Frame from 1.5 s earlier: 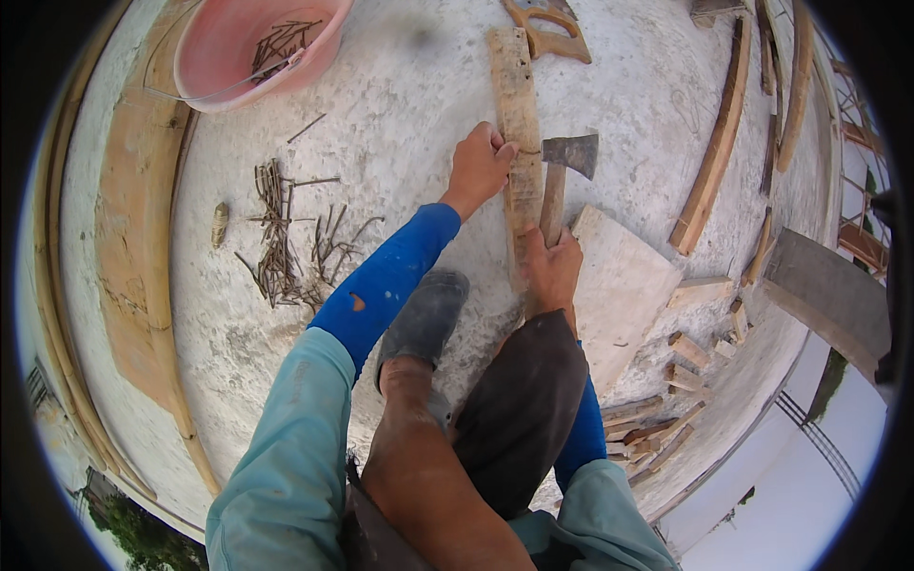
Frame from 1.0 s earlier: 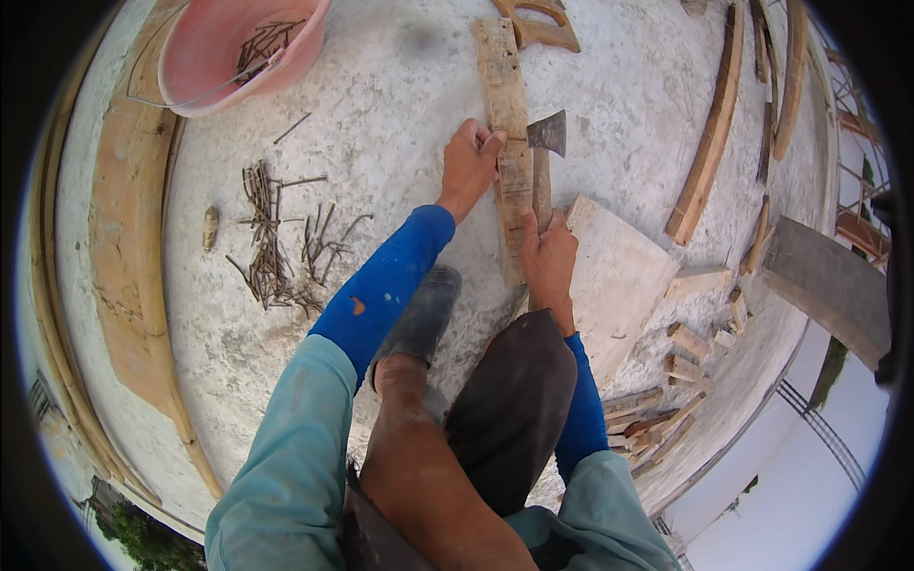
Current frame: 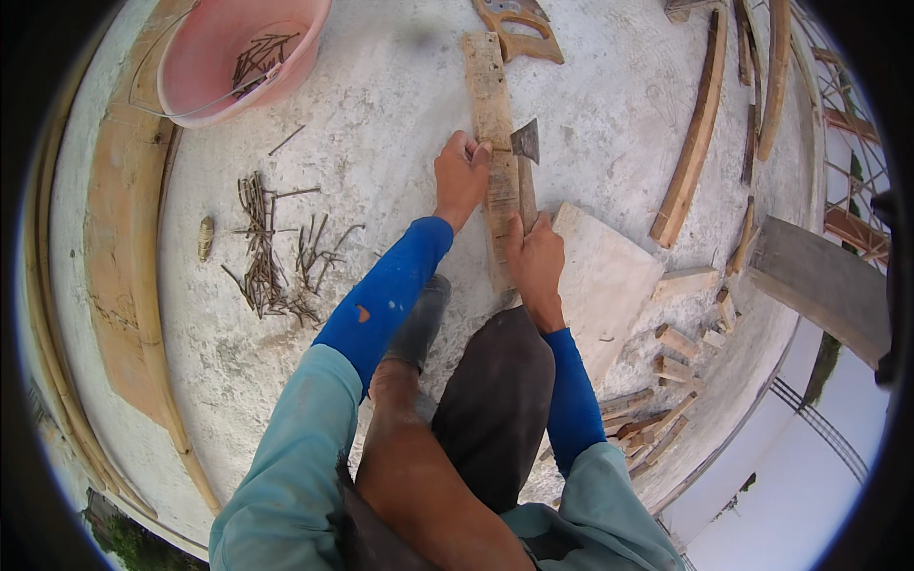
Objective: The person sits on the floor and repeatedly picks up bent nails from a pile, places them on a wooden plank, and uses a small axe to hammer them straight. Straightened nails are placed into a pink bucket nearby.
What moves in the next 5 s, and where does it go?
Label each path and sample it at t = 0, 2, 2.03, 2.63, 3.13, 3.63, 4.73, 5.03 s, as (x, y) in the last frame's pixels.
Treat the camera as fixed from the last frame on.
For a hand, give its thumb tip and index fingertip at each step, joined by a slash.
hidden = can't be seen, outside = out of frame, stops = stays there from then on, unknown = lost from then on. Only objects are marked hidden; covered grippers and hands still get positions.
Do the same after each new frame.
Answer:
small axe with wooden handle: (524, 166) (525, 179) (525, 179) (534, 171) (516, 171) (543, 178) (521, 175) (516, 176)
left hand: (487, 145)/(476, 160) (487, 165)/(484, 173) (487, 164)/(485, 173) (490, 158)/(489, 172) (489, 155)/(488, 168) (488, 164)/(484, 173) (249, 244)/(245, 230) (239, 237)/(232, 233)
right hand: (514, 211)/(531, 229) (514, 228)/(531, 242) (513, 227)/(531, 240) (517, 220)/(538, 233) (514, 221)/(536, 234) (519, 230)/(539, 242) (500, 225)/(510, 241) (499, 226)/(507, 244)

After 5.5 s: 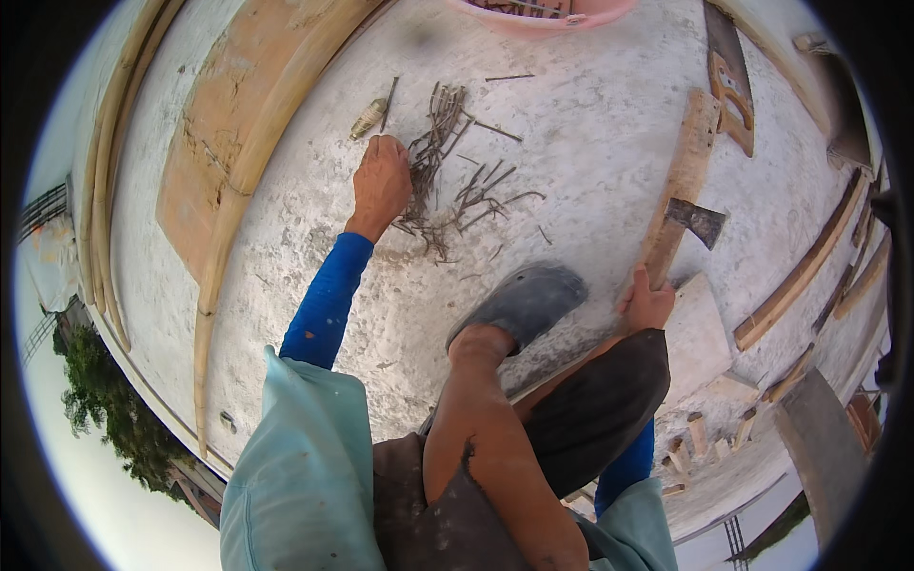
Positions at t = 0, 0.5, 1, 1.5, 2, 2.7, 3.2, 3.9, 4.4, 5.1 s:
small axe with wooden handle: (674, 228) (694, 254) (693, 253) (696, 230) (686, 226) (686, 223) (689, 239) (694, 236) stops
left hand: (403, 151)/(399, 152) (659, 206)/(657, 200) (661, 203)/(650, 207) (663, 206)/(653, 213) (661, 202)/(652, 212) (662, 202)/(652, 212) (657, 212)/(645, 219) (660, 210)/(650, 219) (659, 210)/(650, 219) (664, 198)/(653, 208)
right hand: (641, 263)/(635, 279) (653, 275)/(644, 288) (653, 284)/(647, 290) (669, 266)/(671, 283) (672, 260)/(683, 275) (668, 259)/(678, 276) (667, 275)/(671, 294) (670, 271)/(676, 289) (670, 269)/(679, 286) (665, 264)/(657, 275)

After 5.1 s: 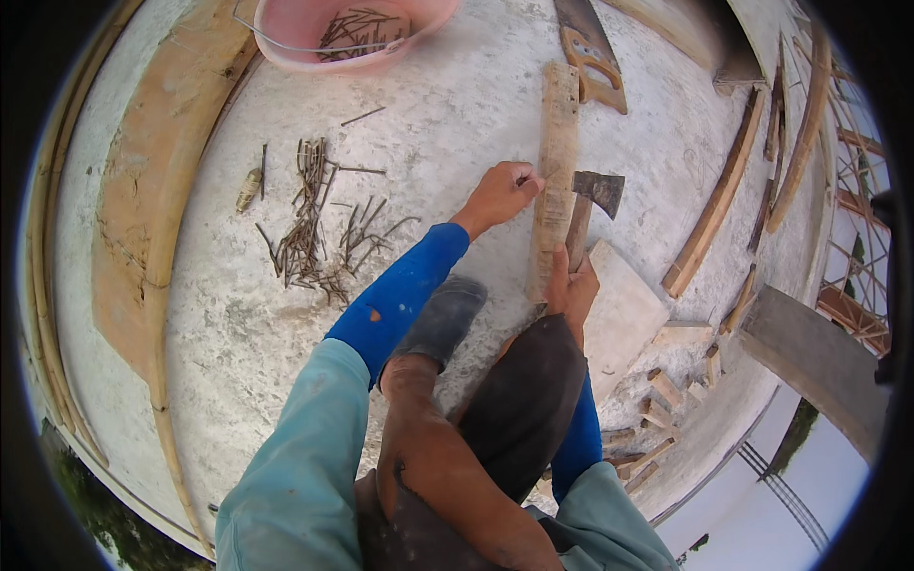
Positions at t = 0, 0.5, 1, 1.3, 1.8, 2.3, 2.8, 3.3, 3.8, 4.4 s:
small axe with wooden handle: (584, 204) (603, 201) (597, 200) (582, 201) (571, 199) (572, 201) (571, 201) (568, 203) (596, 221) (608, 240)
rusty nail: (546, 184) (552, 186) (544, 91) hidden hidden hidden hidden hidden hidden hidden
rusty nail: hidden hidden hidden hidden hidden hidden (301, 238) (348, 157) (545, 191) (543, 183)
left hand: (540, 182)/(532, 195) (542, 189)/(533, 197) (531, 104)/(531, 120) (445, 122)/(447, 127) (303, 214)/(299, 212) (308, 225)/(301, 223) (302, 237)/(301, 231) (352, 185)/(357, 170) (546, 195)/(549, 190) (541, 183)/(539, 185)
right hand: (560, 245)/(559, 256) (573, 244)/(578, 260) (568, 239)/(567, 250) (557, 239)/(553, 255) (548, 242)/(549, 258) (547, 243)/(550, 262) (546, 245)/(548, 259) (543, 245)/(545, 257) (558, 253)/(555, 267) (571, 270)/(566, 283)

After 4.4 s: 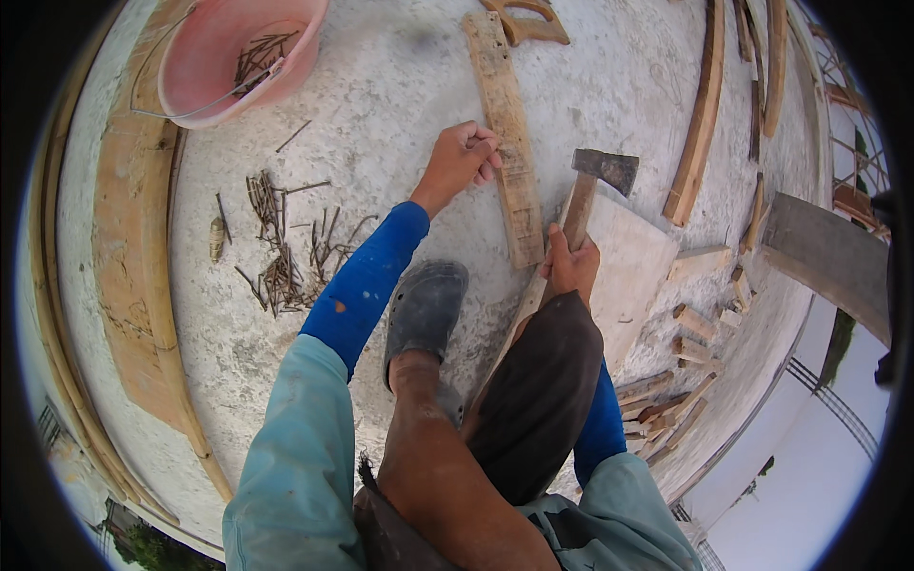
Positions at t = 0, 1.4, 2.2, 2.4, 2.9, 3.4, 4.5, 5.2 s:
small axe with wooden handle: (586, 183) (547, 163) (559, 159) (536, 158) (554, 156) (542, 167) (561, 172) (537, 171)
rusty nail: (497, 141) (512, 148) (512, 146) (511, 146) (513, 149) (515, 151) hidden hidden
left hand: (494, 142)/(494, 144) (497, 150)/(496, 155) (496, 148)/(496, 157) (495, 152)/(497, 160) (497, 152)/(497, 160) (501, 155)/(499, 161) (342, 137)/(345, 138) (275, 229)/(267, 230)
right hand: (552, 225)/(553, 240) (533, 213)/(553, 221) (532, 208)/(552, 221) (529, 212)/(552, 223) (538, 209)/(558, 219) (533, 218)/(555, 230) (537, 217)/(540, 233) (523, 222)/(532, 231)

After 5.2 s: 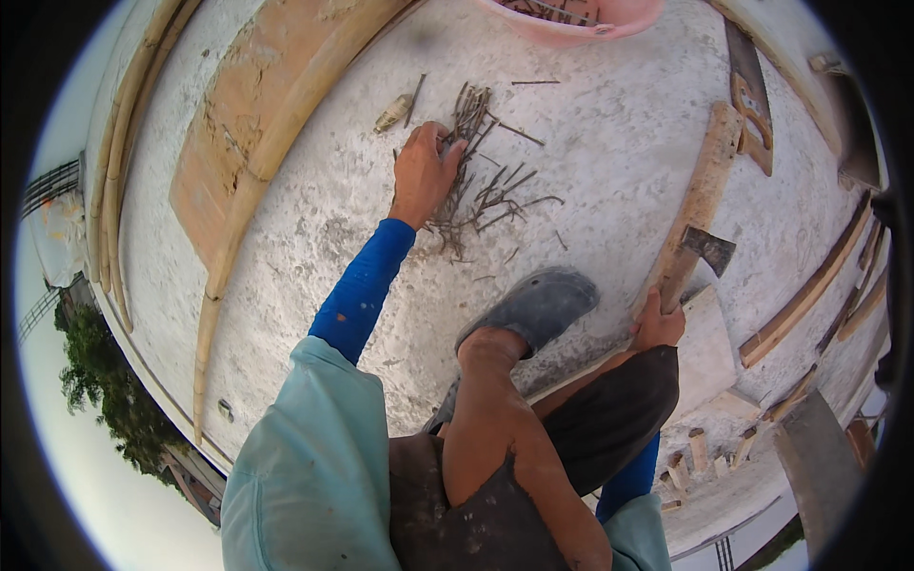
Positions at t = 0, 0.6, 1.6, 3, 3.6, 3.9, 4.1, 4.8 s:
small axe with wooden handle: (687, 254) (686, 257) (696, 290) (699, 286) (695, 245) (692, 244) (692, 245) (740, 252)
left hand: (452, 144)/(443, 139) (460, 153)/(456, 150) (692, 226)/(694, 226) (680, 224)/(683, 222) (674, 211)/(668, 213) (675, 214)/(668, 218) (679, 214)/(671, 219) (682, 210)/(673, 214)
right hand: (654, 286)/(651, 297) (651, 286)/(652, 297) (658, 312)/(652, 320) (659, 309)/(651, 316) (666, 280)/(663, 292) (665, 278)/(664, 293) (665, 278)/(662, 292) (693, 280)/(683, 295)

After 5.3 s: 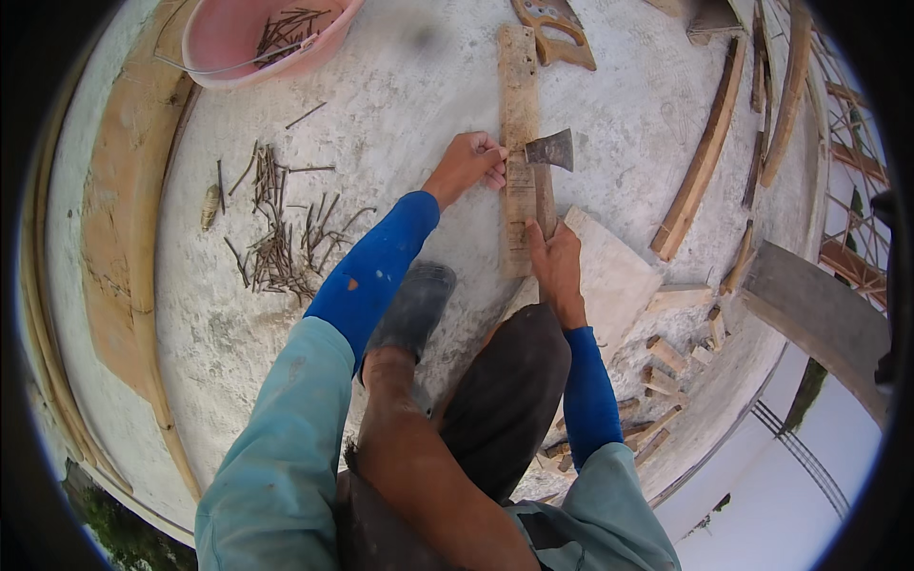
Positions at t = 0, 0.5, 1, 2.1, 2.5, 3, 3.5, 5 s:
small axe with wooden handle: (541, 170) (553, 170) (575, 149) (554, 179) (535, 189) (551, 182) (576, 188) (564, 194)
rusty nail: (516, 151) (516, 151) (516, 152) (519, 164) (514, 162) (522, 168) stops
left hand: (506, 148)/(503, 157) (505, 148)/(502, 157) (507, 154)/(502, 162) (512, 168)/(503, 173) (511, 162)/(503, 166) (512, 168)/(503, 172) (513, 168)/(504, 172) (519, 175)/(508, 183)
right hand: (531, 217)/(541, 232) (538, 220)/(548, 235) (541, 204)/(551, 220) (534, 229)/(549, 244) (530, 231)/(546, 247) (533, 232)/(546, 245) (540, 230)/(551, 246) (541, 244)/(550, 257)

